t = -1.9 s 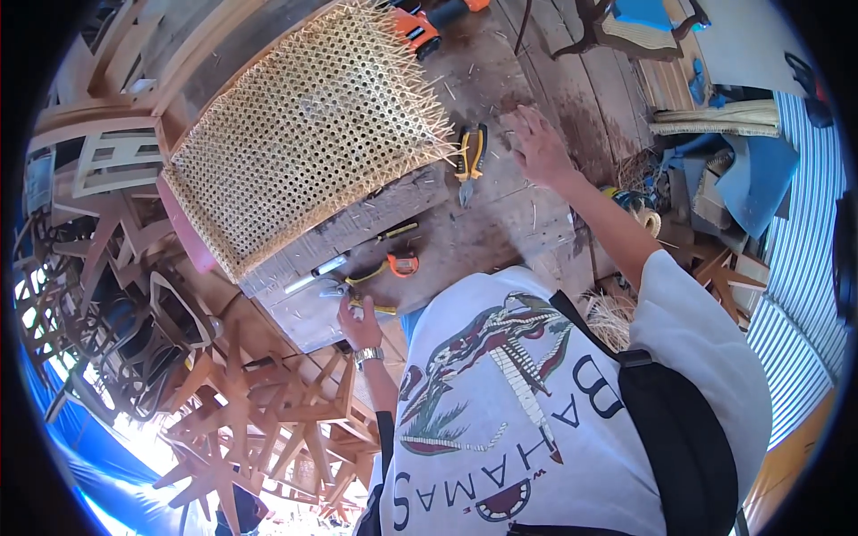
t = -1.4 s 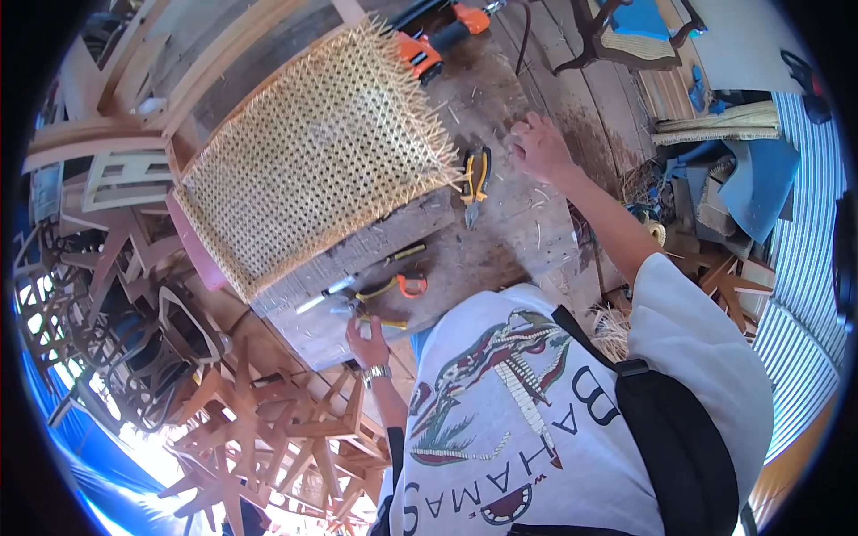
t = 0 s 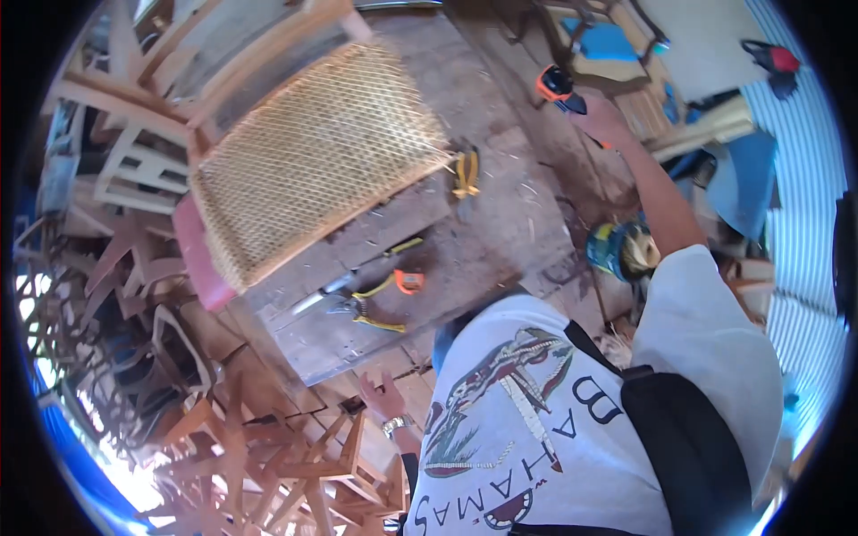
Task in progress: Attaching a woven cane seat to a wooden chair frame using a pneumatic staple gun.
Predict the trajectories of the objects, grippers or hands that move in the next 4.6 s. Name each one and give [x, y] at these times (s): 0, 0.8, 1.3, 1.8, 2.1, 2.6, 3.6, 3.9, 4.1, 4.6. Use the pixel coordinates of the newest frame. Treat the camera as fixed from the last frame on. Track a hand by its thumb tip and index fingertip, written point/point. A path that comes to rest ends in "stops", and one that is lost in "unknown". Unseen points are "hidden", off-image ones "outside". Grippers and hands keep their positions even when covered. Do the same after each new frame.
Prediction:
orange and black pneumatic staple gun: [568, 99] [707, 111] [609, 95] [611, 42] [583, 2] outside outside outside [406, 3] [401, 37]
left hand: [385, 374]/[363, 373] [247, 211]/[211, 218] [279, 151]/[242, 154] [568, 121]/[526, 106] [442, 134]/[440, 118] [389, 112]/[395, 88] [405, 113]/[405, 88] [400, 100]/[409, 76] [401, 92]/[417, 73] [412, 84]/[430, 73]
right hand: [572, 116]/[575, 99] [706, 131]/[710, 123] [620, 108]/[617, 98] [616, 57]/[611, 48] [585, 11]/[585, 9] outside outside outside [432, 10]/[425, 9] [430, 40]/[424, 41]

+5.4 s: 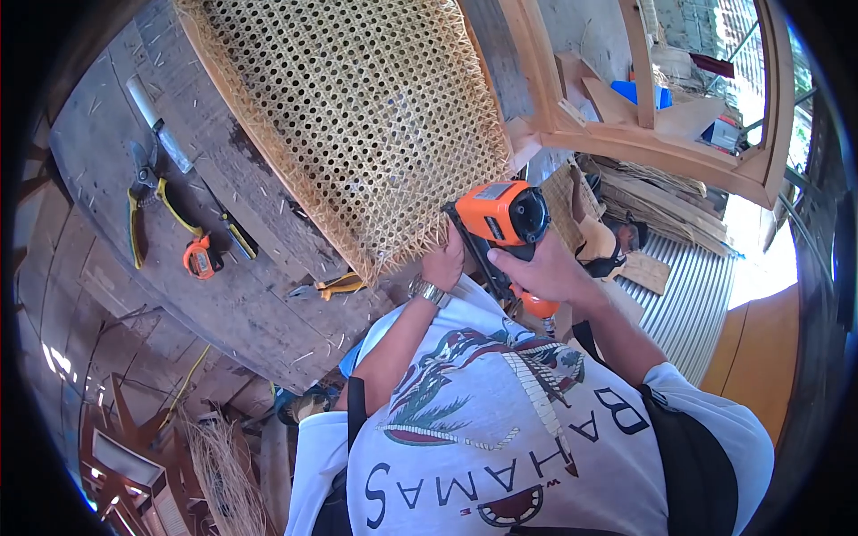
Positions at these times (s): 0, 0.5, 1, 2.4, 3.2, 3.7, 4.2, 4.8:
orange and black pneumatic staple gun: [503, 230] [500, 232] [510, 256] [477, 255] [474, 254] [470, 266] stops
left hand: [454, 241]/[451, 212] [465, 238]/[454, 205] [457, 235]/[457, 218] [432, 246]/[438, 248] [436, 248]/[439, 254] [408, 252]/[425, 255] [418, 252]/[428, 262] [418, 254]/[429, 269]
right hand: [494, 256]/[495, 247] [493, 257]/[491, 233] [499, 284]/[496, 260] [471, 287]/[470, 270] [470, 283]/[471, 267] [465, 300]/[464, 280] stops

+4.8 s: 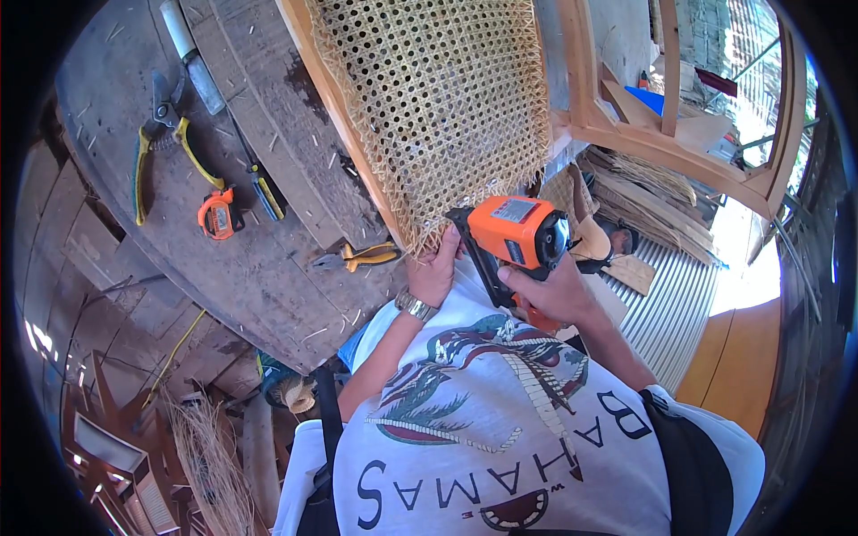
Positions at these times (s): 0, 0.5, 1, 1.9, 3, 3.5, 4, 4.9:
orange and black pneumatic staple gun: [515, 243] [505, 244] [545, 235] [500, 253] [487, 253] [486, 258] [472, 261] [579, 229]
left hand: [452, 228]/[460, 244] [452, 229]/[459, 244] [452, 256]/[451, 235] [438, 234]/[446, 241] [437, 239]/[447, 241] [427, 239]/[439, 249] [425, 243]/[435, 251] [505, 193]/[504, 183]
right hand: [506, 275]/[503, 250] [498, 270]/[496, 248] [526, 262]/[529, 243] [493, 286]/[489, 265] [481, 285]/[480, 265] [481, 291]/[478, 270] [471, 298]/[476, 285] [567, 250]/[566, 239]

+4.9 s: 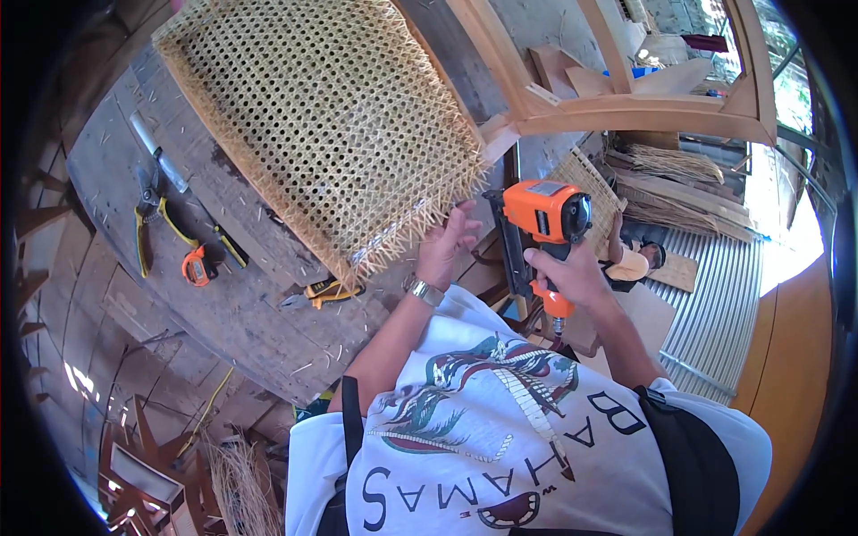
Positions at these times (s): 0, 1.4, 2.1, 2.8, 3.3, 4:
orange and black pneumatic staple gun: [542, 230] [529, 209] [518, 206] [497, 204] [527, 195] [501, 214]
left hand: [455, 210]/[463, 201] [459, 196]/[469, 208] [462, 201]/[472, 216] [467, 233]/[465, 215] [478, 230]/[476, 213] [445, 211]/[458, 221]
right hand: [530, 257]/[531, 245] [530, 238]/[520, 206] [517, 232]/[512, 223] [501, 231]/[498, 219] [520, 227]/[522, 208] [501, 246]/[496, 231]

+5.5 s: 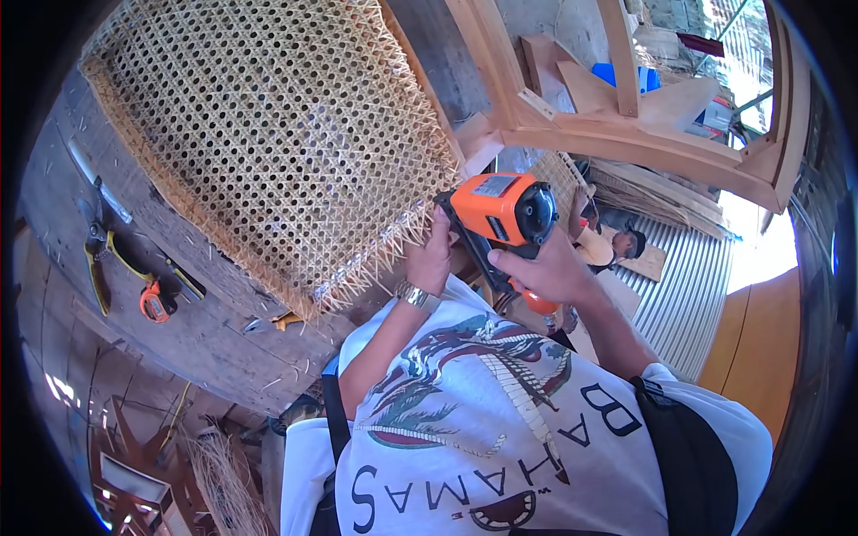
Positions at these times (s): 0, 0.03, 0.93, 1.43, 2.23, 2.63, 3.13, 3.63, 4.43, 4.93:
orange and black pneumatic staple gun: [500, 224] [501, 223] [501, 223] [501, 225] [488, 228] [515, 227] [507, 223] [492, 226] [500, 226] [489, 242]
left hand: [440, 209]/[452, 219] [440, 209]/[452, 219] [445, 209]/[459, 222] [450, 214]/[459, 225] [452, 229]/[454, 234] [454, 207]/[469, 220] [450, 205]/[469, 227] [454, 212]/[463, 227] [453, 209]/[471, 218] [417, 248]/[437, 238]
right hand: [499, 260]/[494, 240] [498, 260]/[493, 238] [497, 259]/[494, 238] [492, 261]/[491, 228] [490, 262]/[489, 248] [506, 261]/[505, 238] [503, 258]/[501, 227] [493, 260]/[494, 245] [495, 261]/[496, 239] [480, 277]/[479, 260]

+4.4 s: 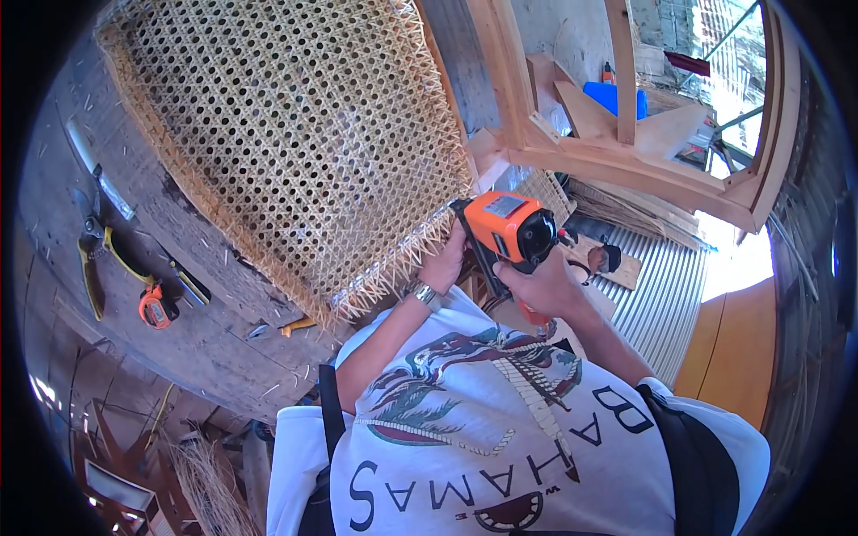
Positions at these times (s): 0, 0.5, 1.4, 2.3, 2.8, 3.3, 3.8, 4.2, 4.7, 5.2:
orange and black pneumatic staple gun: [507, 237] [499, 252] [484, 249] [469, 257] [469, 273] [462, 274] [463, 273] [459, 279] [450, 283] [454, 285]
left hand: [458, 218]/[472, 227] [425, 255]/[441, 245] [428, 246]/[445, 253] [414, 247]/[437, 257] [394, 261]/[419, 260] [403, 260]/[421, 265] [406, 273]/[421, 272] [384, 263]/[408, 265] [391, 268]/[409, 267] [392, 266]/[409, 267]
right hand: [502, 269]/[502, 249] [491, 284]/[488, 268] [486, 281]/[480, 264] [469, 297]/[465, 265] [467, 306]/[463, 283] [458, 304]/[455, 283] [458, 306]/[456, 285] [451, 316]/[448, 296] [450, 318]/[447, 290] [451, 319]/[451, 304]

